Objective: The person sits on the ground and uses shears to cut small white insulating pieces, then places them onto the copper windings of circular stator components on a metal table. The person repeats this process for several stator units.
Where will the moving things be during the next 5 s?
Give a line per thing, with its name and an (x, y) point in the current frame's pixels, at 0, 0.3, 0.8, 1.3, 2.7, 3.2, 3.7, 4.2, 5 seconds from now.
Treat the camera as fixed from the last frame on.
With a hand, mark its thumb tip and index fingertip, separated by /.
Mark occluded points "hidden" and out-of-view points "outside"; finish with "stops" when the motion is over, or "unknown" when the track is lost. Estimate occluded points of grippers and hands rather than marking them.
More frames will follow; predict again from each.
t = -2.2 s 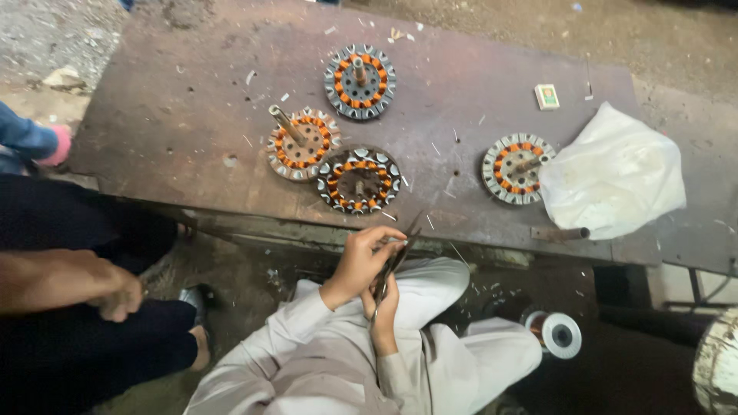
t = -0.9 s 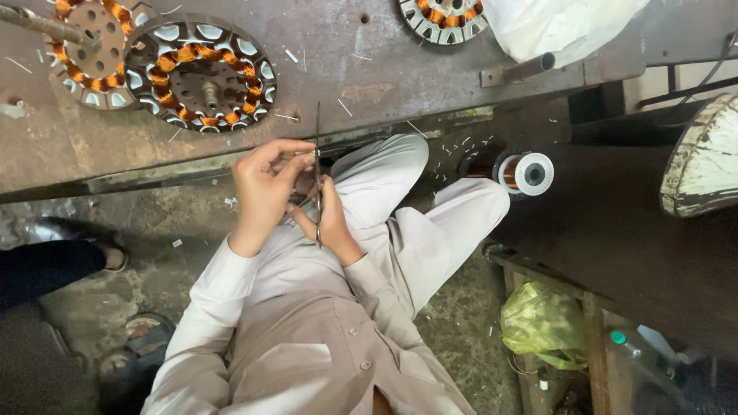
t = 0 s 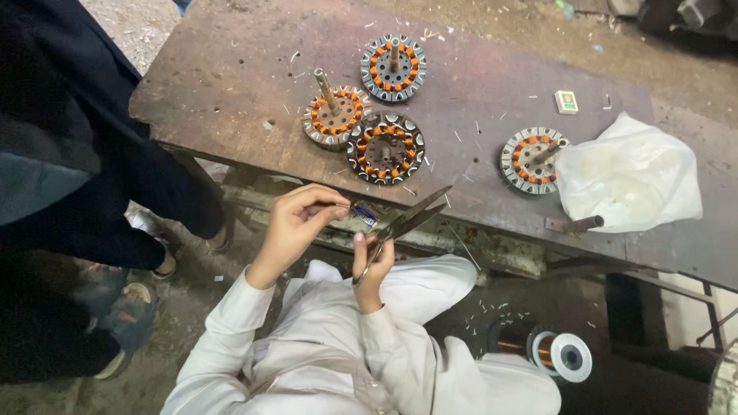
large metal shears: (394, 231) (391, 222) (375, 221) (354, 221) (304, 221) (308, 226) (310, 221) (313, 213) (319, 218)
small white insulating piece: (349, 207) (329, 198) (304, 177) (314, 180) (296, 183) (292, 176) (309, 173) (309, 180) (292, 173)
left hand: (339, 212)/(342, 202) (322, 203)/(318, 198) (312, 185)/(307, 168) (321, 187)/(318, 173) (293, 185)/(290, 163) (296, 181)/(294, 166) (301, 178)/(298, 165) (305, 183)/(302, 167) (292, 178)/(282, 162)
right hand: (358, 238)/(366, 246) (353, 241)/(360, 250) (343, 240)/(351, 245) (325, 250)/(334, 248) (281, 266)/(293, 259) (290, 265)/(301, 258) (292, 265)/(301, 259) (289, 257)/(299, 253) (292, 256)/(302, 257)

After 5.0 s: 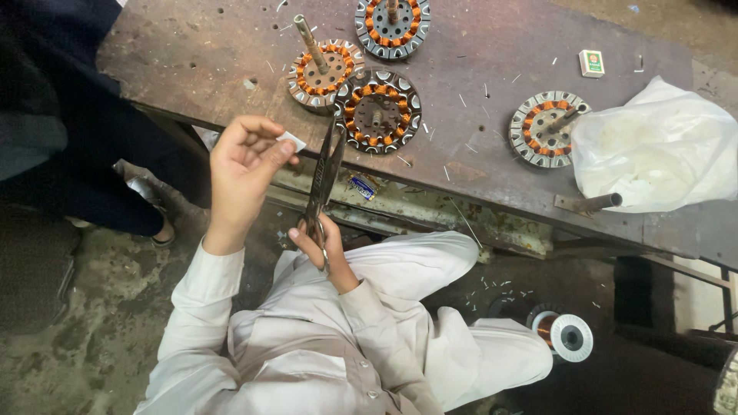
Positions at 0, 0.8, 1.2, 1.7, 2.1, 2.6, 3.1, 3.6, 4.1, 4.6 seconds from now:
large metal shears: (322, 194) (318, 199) (338, 201) (473, 151) (438, 87) (414, 56) stops
small white insulating piece: (292, 142) (316, 151) (310, 141) (328, 143) (345, 156) (351, 158) (352, 172) (316, 159) (356, 72) (381, 101)
left hand: (291, 148)/(281, 129) (310, 155)/(309, 140) (305, 149)/(303, 130) (320, 151)/(322, 140) (335, 162)/(338, 152) (341, 162)/(347, 152) (350, 175)/(347, 175) (321, 157)/(312, 149) (353, 94)/(357, 66) (362, 111)/(369, 81)
right hand: (292, 232)/(302, 233) (295, 236)/(305, 237) (314, 223)/(326, 228) (454, 194)/(474, 199) (419, 150)/(428, 144) (358, 168)/(362, 158) (358, 174)/(359, 169) (315, 160)/(317, 142) (356, 73)/(363, 69) (381, 100)/(391, 99)

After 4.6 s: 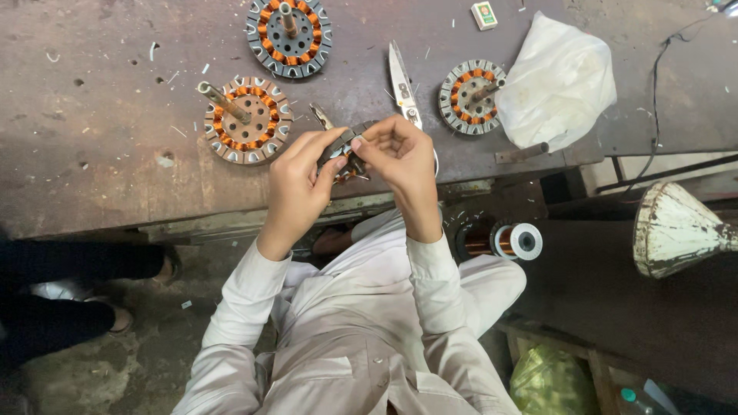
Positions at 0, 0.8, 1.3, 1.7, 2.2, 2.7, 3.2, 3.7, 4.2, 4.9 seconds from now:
small white insulating piece: (355, 141) (348, 133) (316, 136) (311, 137) (309, 154) (326, 121) (346, 136) (365, 138) stops
black stator with copper windings: (352, 153) (331, 141) (332, 139) (332, 139) (332, 139) (329, 142) (334, 151) (347, 152) (358, 150) (356, 150)
left hand: (343, 160)/(341, 129) (320, 134)/(313, 103) (311, 141)/(315, 126) (310, 138)/(303, 137) (306, 147)/(298, 140) (305, 129)/(309, 112) (330, 146)/(330, 124) (349, 152)/(347, 129) (352, 152)/(351, 130) (354, 151)/(354, 129)
right hand: (356, 141)/(363, 135) (354, 146)/(358, 125) (326, 142)/(323, 131) (316, 137)/(313, 134) (312, 165)/(311, 148) (326, 127)/(332, 115) (346, 138)/(350, 126) (368, 140)/(370, 132) stops

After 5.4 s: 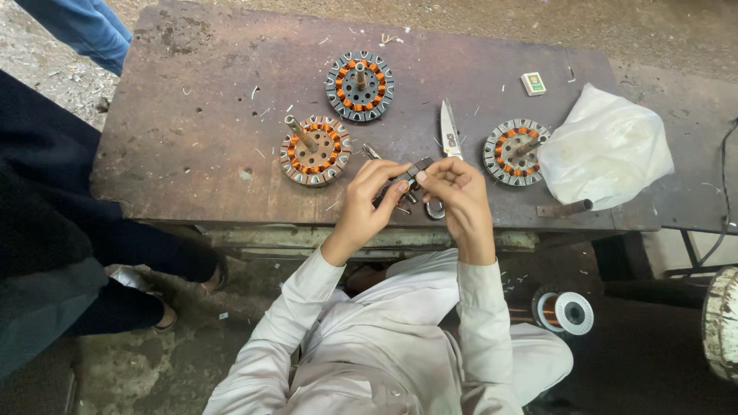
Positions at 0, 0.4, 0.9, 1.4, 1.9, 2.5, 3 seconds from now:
large metal shears: (451, 144) (451, 144) (451, 144) (451, 144) (451, 144) (451, 144) (460, 199)
small white insulating piece: (419, 175) (416, 176) (412, 168) (401, 167) (393, 164) (401, 164) (407, 176)
black stator with copper windings: (407, 184) (410, 184) (405, 180) (400, 178) (390, 179) stops
left hand: (405, 186)/(407, 167) (406, 184)/(410, 166) (397, 171)/(400, 155) (384, 163)/(390, 151) (371, 159)/(371, 146) (396, 166)/(398, 161) (408, 178)/(411, 166)
right hand: (423, 175)/(427, 169) (418, 182)/(424, 176) (419, 169)/(422, 163) (409, 165)/(411, 159) (401, 168)/(401, 156) (424, 183)/(436, 168) (445, 243)/(463, 235)

